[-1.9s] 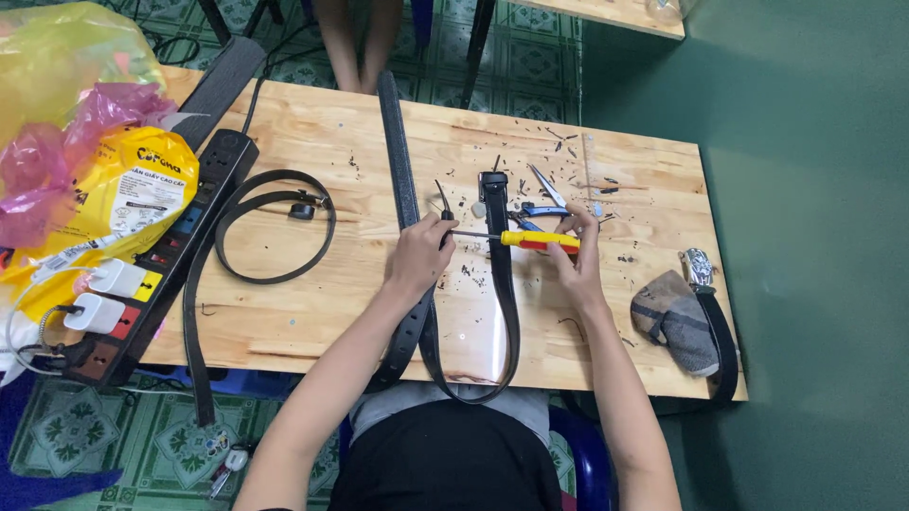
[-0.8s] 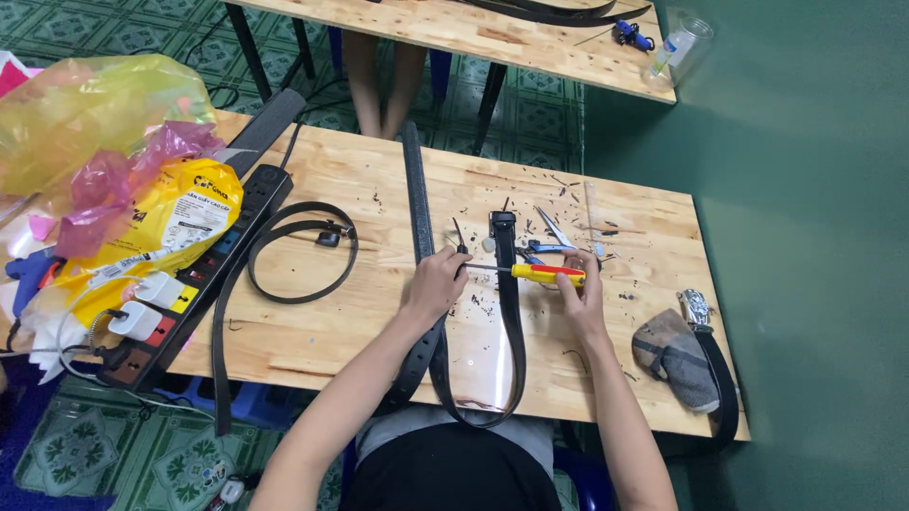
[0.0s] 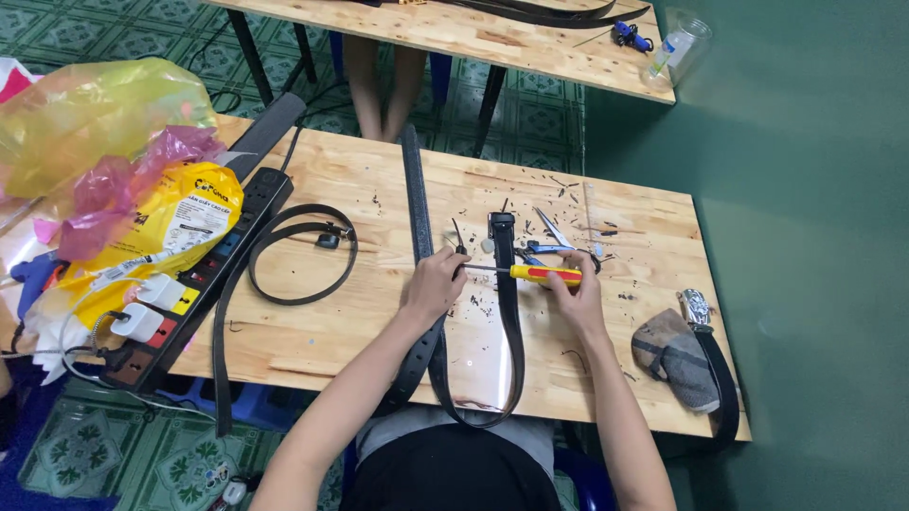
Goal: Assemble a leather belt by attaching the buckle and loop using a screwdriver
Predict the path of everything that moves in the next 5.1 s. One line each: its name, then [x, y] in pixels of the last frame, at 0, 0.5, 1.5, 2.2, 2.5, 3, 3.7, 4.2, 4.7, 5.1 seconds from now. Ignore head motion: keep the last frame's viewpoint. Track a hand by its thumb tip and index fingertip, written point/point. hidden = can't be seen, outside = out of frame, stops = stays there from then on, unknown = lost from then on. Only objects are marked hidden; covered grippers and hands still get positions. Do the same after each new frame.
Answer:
yellow and red screwdriver: [528, 273] [528, 270] [528, 270] [532, 272] [543, 268] [640, 241] [641, 258] [640, 259] [643, 252] [637, 259]
right hand: [549, 274]/[558, 253] [545, 278]/[558, 253] [539, 284]/[553, 270] [541, 280]/[554, 285] [553, 266]/[558, 286] [601, 256]/[611, 250] [624, 283]/[641, 279] [622, 282]/[650, 269] [615, 268]/[617, 262] [615, 270]/[614, 265]

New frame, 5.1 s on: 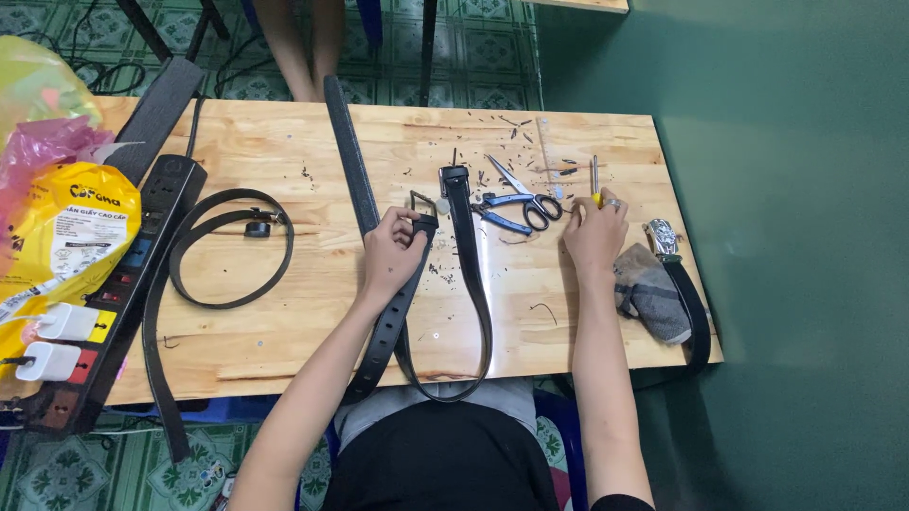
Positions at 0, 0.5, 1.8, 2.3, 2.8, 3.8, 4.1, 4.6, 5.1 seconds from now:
left hand: [418, 236]/[416, 223] [420, 237]/[418, 224] [422, 237]/[424, 224] [422, 238]/[423, 225] [422, 240]/[423, 225] [440, 232]/[438, 207] [420, 224]/[410, 206] [456, 252]/[453, 235] [452, 249]/[451, 243]
right hand: [577, 213]/[576, 206] [570, 217]/[573, 216] [554, 212]/[551, 209] [530, 229]/[524, 228] [546, 224]/[533, 235] [507, 234]/[500, 234] [507, 227]/[501, 229] [467, 248]/[466, 246] [469, 246]/[465, 248]

